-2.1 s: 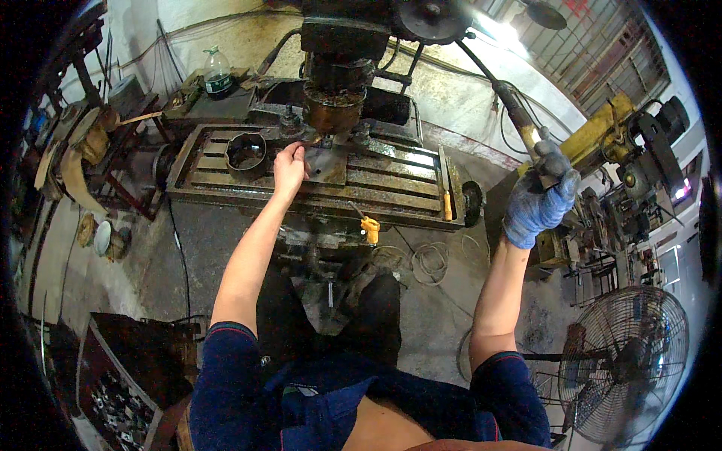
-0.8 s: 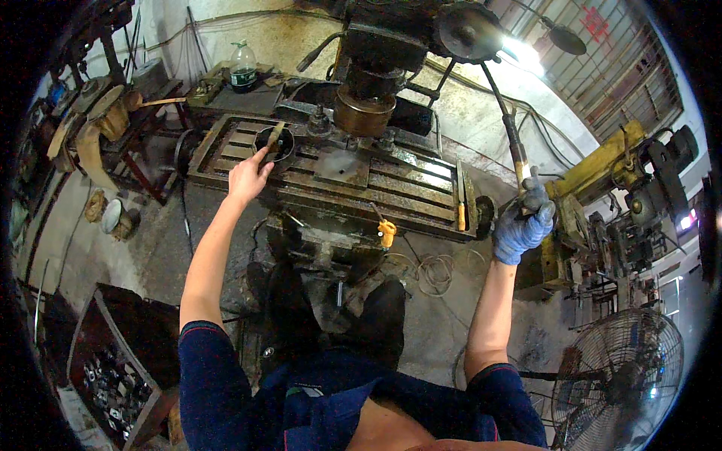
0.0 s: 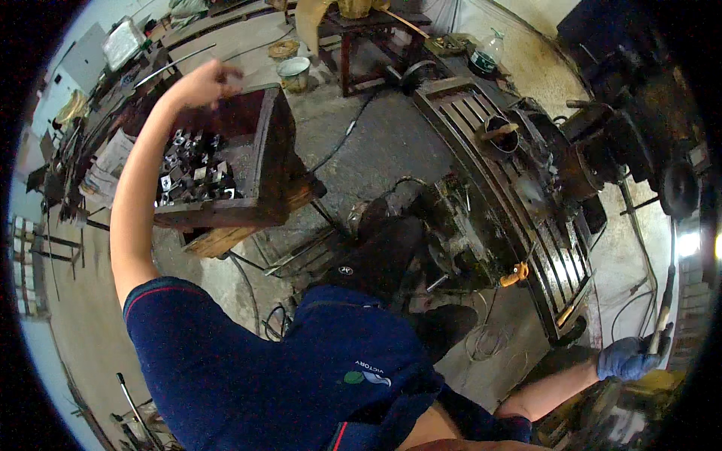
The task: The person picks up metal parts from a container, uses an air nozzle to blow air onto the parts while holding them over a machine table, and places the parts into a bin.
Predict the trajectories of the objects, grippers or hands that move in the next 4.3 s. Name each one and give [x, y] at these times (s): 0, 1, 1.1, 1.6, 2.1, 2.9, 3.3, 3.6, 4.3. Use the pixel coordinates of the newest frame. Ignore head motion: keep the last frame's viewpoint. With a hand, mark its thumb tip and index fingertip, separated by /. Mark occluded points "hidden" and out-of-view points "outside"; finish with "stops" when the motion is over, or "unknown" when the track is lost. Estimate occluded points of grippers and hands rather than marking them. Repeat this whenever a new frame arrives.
yellow air nozzle gun: [518, 273] [518, 273] [518, 273] [515, 271] [545, 263] [523, 272] [513, 290] [509, 284] [531, 264]
small square metal part: hidden hidden hidden hidden [550, 135] [488, 206] [507, 218] [505, 212] [526, 186]
left hand: [234, 91]/[238, 78] [228, 164]/[223, 151] [229, 164]/[225, 151] [230, 72]/[232, 69] [540, 123]/[547, 128] [491, 200]/[491, 202] [515, 213]/[512, 211] [513, 207]/[511, 204] [527, 199]/[523, 184]
right hand: [660, 358]/[670, 340] [549, 324]/[548, 318] [539, 319]/[537, 314] [497, 269]/[499, 270] [529, 274]/[546, 275] [509, 286]/[513, 294] [491, 300]/[498, 308] [493, 295]/[500, 302] [518, 265]/[521, 266]

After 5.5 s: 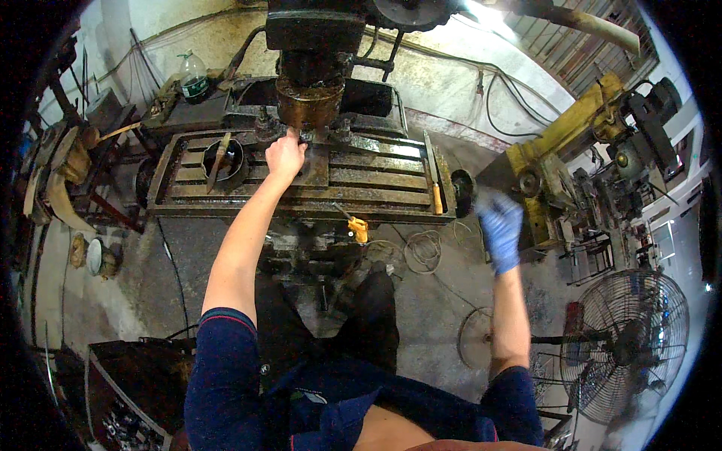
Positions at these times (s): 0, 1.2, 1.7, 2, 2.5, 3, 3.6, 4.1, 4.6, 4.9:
wooden-handled oil brush: [219, 159] [219, 159] [219, 159] [219, 159] [214, 158] [286, 144] [293, 160] [279, 161] [280, 157] [281, 155]
drill feed lever with pipe handle: [558, 15] [513, 90] [501, 100] [502, 97] [511, 99] [507, 100] [475, 106] [496, 117] [501, 104] [508, 98]
left hand: [303, 146]/[292, 138] [301, 145]/[290, 143] [297, 148]/[288, 141] [233, 171]/[229, 156] [208, 174]/[206, 166] [279, 148]/[277, 143] [272, 172]/[269, 167] [262, 169]/[263, 165] unknown
right hand: [479, 201]/[482, 196] [580, 151]/[554, 141] [567, 166]/[543, 150] [565, 170]/[540, 155] [568, 170]/[546, 153] [567, 165]/[539, 155] [498, 163]/[490, 160] [485, 158]/[488, 152] [495, 131]/[491, 126] [508, 123]/[499, 119]

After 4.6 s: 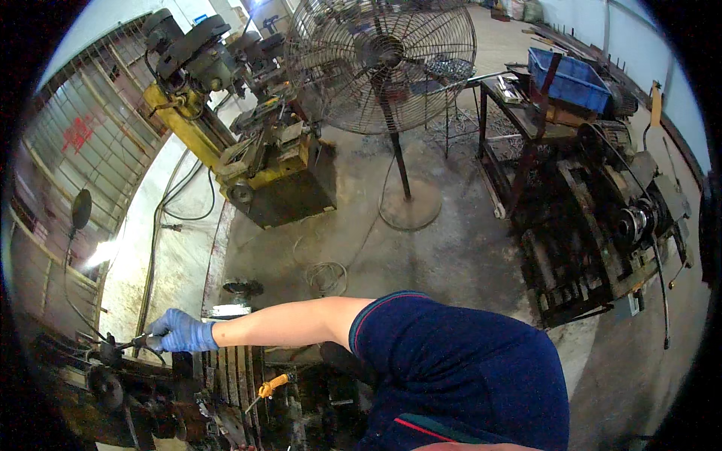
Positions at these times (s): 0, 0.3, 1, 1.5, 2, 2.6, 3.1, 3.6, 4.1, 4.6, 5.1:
yellow air nozzle gun: [271, 387] [271, 387] [271, 387] [271, 387] [271, 387] [271, 387] [271, 387] [269, 387] [245, 407] [235, 410] [318, 431]
wooden-handled oil brush: [223, 438] [222, 438] [219, 438] [221, 439] [221, 434] [217, 439] outside outside stops
drill feed lever with pipe handle: [138, 342] [131, 345] [109, 342] [79, 310] [69, 290] stops
right hand: [152, 348]/[152, 344] [143, 345]/[145, 344] [98, 319]/[111, 320] [48, 283]/[54, 278] [241, 340]/[244, 340] [297, 332]/[299, 335] [290, 370]/[291, 365] [285, 386]/[279, 379] [261, 398]/[257, 380] [250, 403]/[250, 384] [341, 417]/[334, 400]

